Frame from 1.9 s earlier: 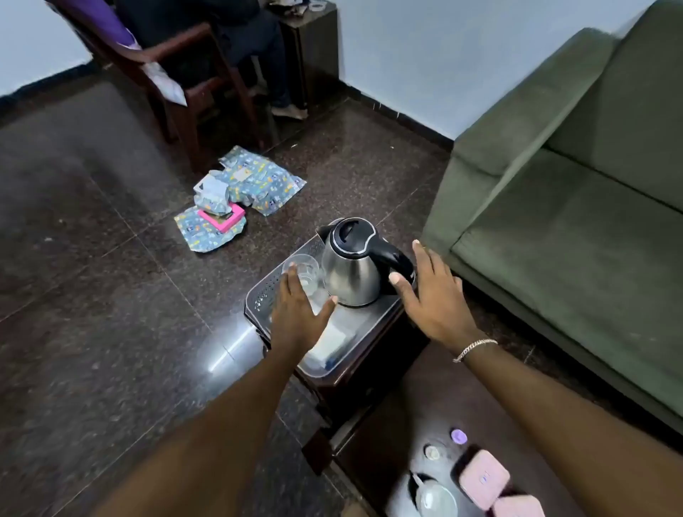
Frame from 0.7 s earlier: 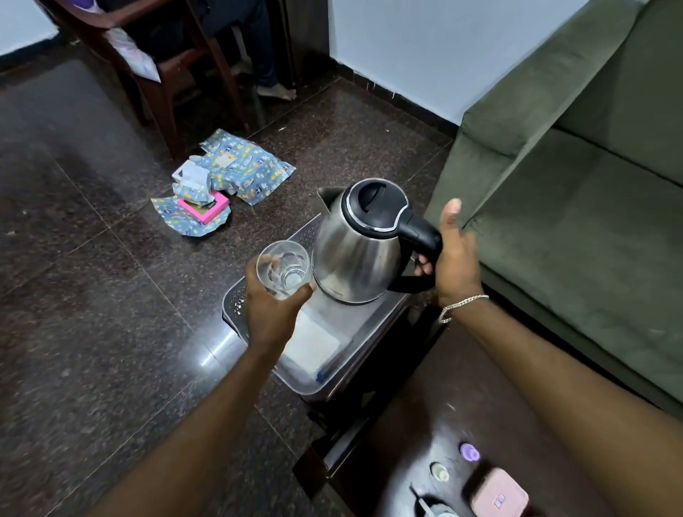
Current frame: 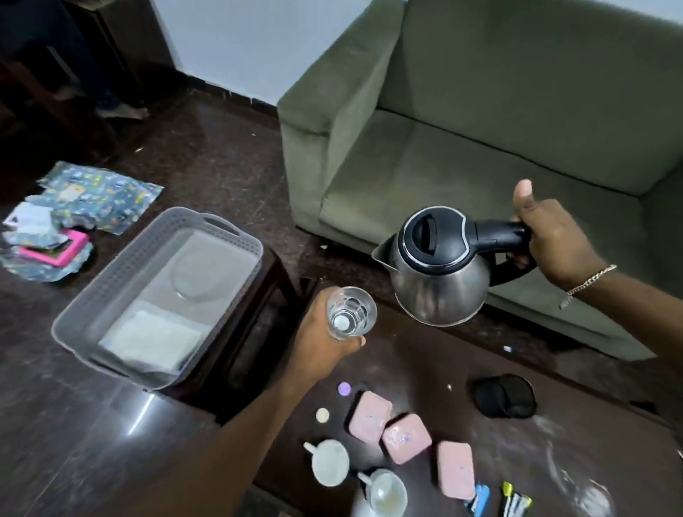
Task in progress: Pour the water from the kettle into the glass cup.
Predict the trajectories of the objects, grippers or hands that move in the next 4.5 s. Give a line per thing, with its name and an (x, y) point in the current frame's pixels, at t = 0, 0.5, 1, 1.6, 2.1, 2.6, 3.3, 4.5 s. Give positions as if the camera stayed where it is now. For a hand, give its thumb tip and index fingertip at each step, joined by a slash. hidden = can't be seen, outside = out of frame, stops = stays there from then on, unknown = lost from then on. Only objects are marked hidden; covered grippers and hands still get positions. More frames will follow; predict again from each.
steel electric kettle: (440, 267) (528, 319) (531, 330) (527, 327) (529, 327) (530, 327) (518, 329) (418, 264)
clear drinking glass: (350, 313) (421, 334) (430, 339) (427, 339) (420, 341) (410, 347) stops
left hand: (361, 345)/(347, 298) (429, 364)/(419, 319) (441, 368)/(427, 321) (436, 366)/(423, 322) (427, 369)/(419, 328) (417, 373)/(408, 334) (418, 373)/(405, 333) (342, 318)/(318, 254)
right hand: (522, 179)/(519, 255) (544, 253)/(587, 293) (539, 278)/(565, 300) (516, 275)/(554, 294) (514, 275)/(552, 293) (517, 277)/(554, 296) (504, 282)/(538, 299) (492, 210)/(486, 243)

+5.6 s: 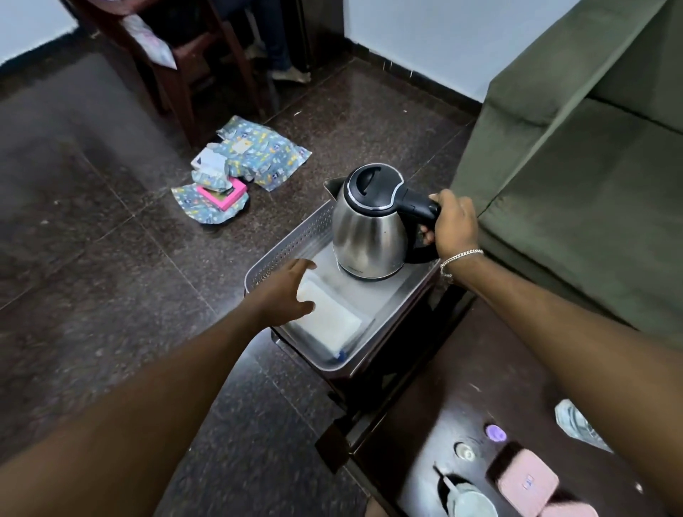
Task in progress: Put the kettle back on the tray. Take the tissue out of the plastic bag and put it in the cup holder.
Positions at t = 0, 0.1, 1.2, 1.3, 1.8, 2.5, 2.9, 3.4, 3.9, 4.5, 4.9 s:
steel electric kettle: (371, 222) (371, 223) (359, 232) stops
clear plastic bag with blue zipper: (329, 320) (329, 318) (361, 276) (395, 279) outside outside outside outside outside outside outside
white folded tissue: (328, 320) (328, 318) (357, 263) (391, 262) (677, 369) outside outside outside outside outside outside
left hand: (313, 305)/(312, 266) (314, 315)/(313, 273) (340, 272)/(340, 280) (377, 274)/(376, 281) (620, 317)/(559, 269) outside outside outside outside outside outside
right hand: (436, 196)/(422, 214) (433, 198)/(421, 213) (452, 262)/(441, 285) (421, 306)/(428, 323) outside outside outside outside outside outside outside

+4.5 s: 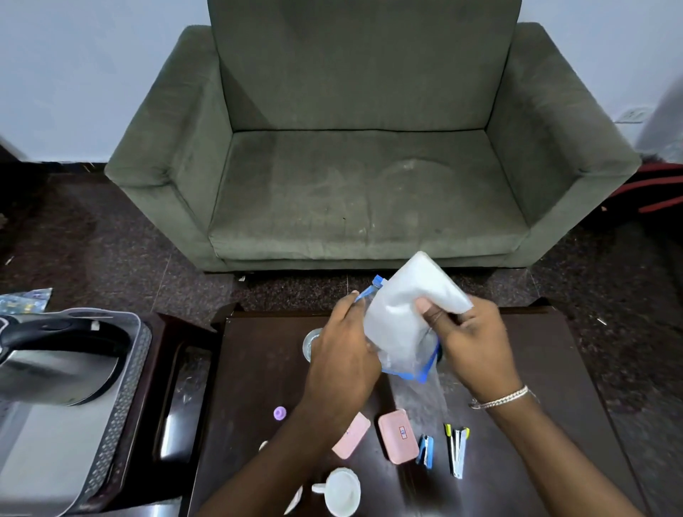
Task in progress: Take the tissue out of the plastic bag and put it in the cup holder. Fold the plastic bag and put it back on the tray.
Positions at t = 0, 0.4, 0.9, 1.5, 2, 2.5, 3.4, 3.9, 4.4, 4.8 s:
clear plastic bag with blue zipper: (397, 346) (376, 328) (360, 332) (357, 334) (356, 337) (351, 340) (294, 285) (304, 299) (315, 313) (318, 303)
white folded tissue: (414, 307) (444, 293) (448, 311) (435, 333) (423, 347) (420, 346) (414, 349) stops
left hand: (363, 341)/(372, 294) (345, 337)/(358, 291) (329, 342)/(340, 298) (326, 341)/(337, 300) (326, 344)/(336, 302) (320, 345)/(332, 305) (240, 270)/(225, 260) (275, 307)/(272, 281) (284, 318)/(289, 284) (284, 314)/(286, 277)
right hand: (416, 301)/(412, 299) (453, 289)/(453, 262) (455, 310)/(456, 294) (441, 336)/(446, 329) (439, 362)/(437, 357) (426, 343)/(434, 351) (345, 295)/(337, 298) (356, 280)/(362, 252) (355, 267)/(351, 246) (384, 239)/(388, 232)

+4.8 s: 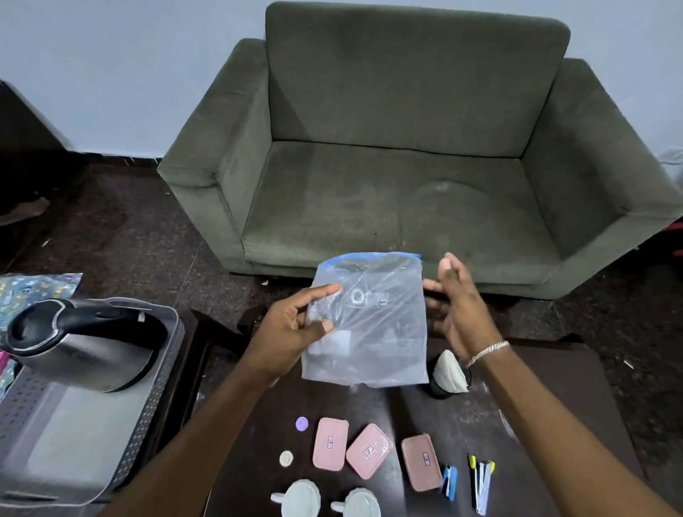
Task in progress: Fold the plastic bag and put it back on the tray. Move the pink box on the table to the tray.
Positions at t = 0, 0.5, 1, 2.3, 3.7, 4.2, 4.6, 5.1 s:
clear plastic bag with blue zipper: (368, 319) (370, 318) (319, 336) (53, 433) (50, 471) stops
pink lidded box: (330, 443) (330, 443) (330, 443) (330, 443) (334, 444) (271, 433) (80, 429) (54, 455)
pink lidded box: (368, 451) (368, 451) (368, 451) (368, 451) (364, 450) (311, 434) (137, 416) (86, 450)
left hand: (332, 325)/(336, 289) (330, 323)/(330, 289) (272, 304)/(268, 313) (72, 456)/(59, 431) (325, 469)/(338, 413) (271, 458)/(280, 394) (76, 470)/(92, 390) (35, 494)/(73, 419)
right hand: (437, 262)/(437, 254) (409, 320)/(406, 293) (365, 309)/(368, 302) (89, 459)/(86, 453) (349, 476)/(378, 424) (299, 460)/(322, 395) (118, 454)/(152, 372) (76, 476)/(103, 414)

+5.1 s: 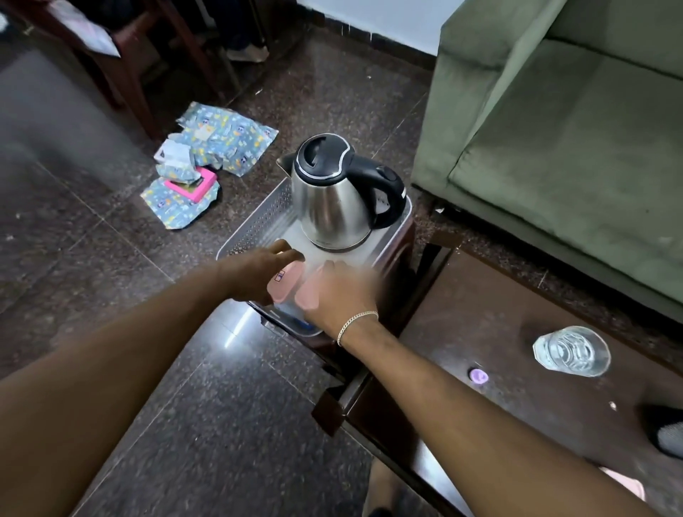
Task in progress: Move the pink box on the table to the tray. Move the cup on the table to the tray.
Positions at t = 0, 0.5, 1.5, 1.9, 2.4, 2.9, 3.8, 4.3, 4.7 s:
pink lidded box: (311, 292) (310, 301) (322, 301) stops
small white cup: hidden hidden (460, 448) (455, 448) (425, 363) (274, 232) (289, 229) (286, 229) (281, 227)
small white cup: hidden hidden (511, 493) (505, 492) (473, 399) (351, 253) (342, 259) stops
left hand: (267, 305)/(301, 259) (272, 310)/(310, 261) (463, 471)/(478, 418) (454, 476)/(474, 438) (421, 389)/(438, 342) (279, 255)/(275, 213) (283, 243)/(290, 212) (281, 254)/(282, 204) (337, 271)/(327, 245)
right hand: (302, 309)/(329, 268) (299, 320)/(329, 272) (510, 490)/(522, 444) outside/(517, 473) (479, 434)/(493, 375) (347, 276)/(361, 225) (352, 261)/(349, 242) (349, 268)/(351, 236) (443, 322)/(456, 294)

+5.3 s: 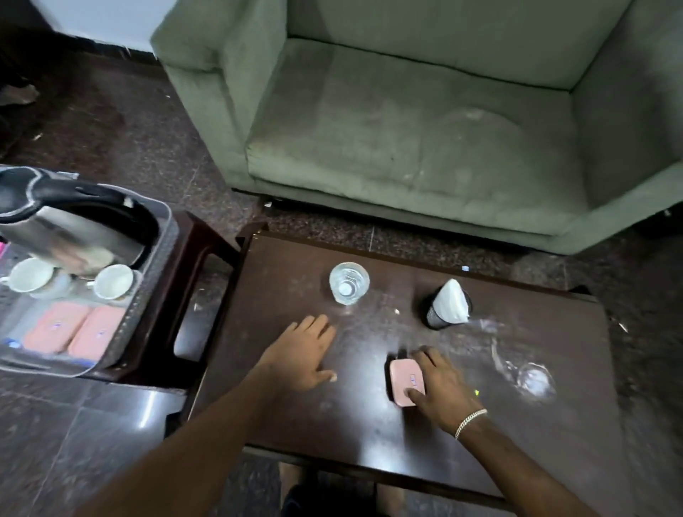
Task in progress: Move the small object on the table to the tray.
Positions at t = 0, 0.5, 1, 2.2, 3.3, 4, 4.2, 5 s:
pink lidded box: (407, 382) (405, 383) (405, 382) (400, 380) outside outside outside outside
small round purple object: (296, 335) (296, 335) (296, 335) (298, 335) outside outside outside outside
small round cream object: hidden hidden (290, 360) (292, 343) outside outside outside outside
left hand: (336, 369)/(333, 322) (292, 350)/(294, 337) (293, 360)/(279, 334) (297, 339)/(295, 337) outside outside outside (126, 296)/(102, 257)
right hand: (407, 393)/(409, 355) (403, 408)/(398, 355) (401, 407)/(399, 355) (391, 408)/(395, 353) outside/(8, 286) (4, 323)/(14, 320) (1, 326)/(2, 318) (209, 314)/(221, 290)

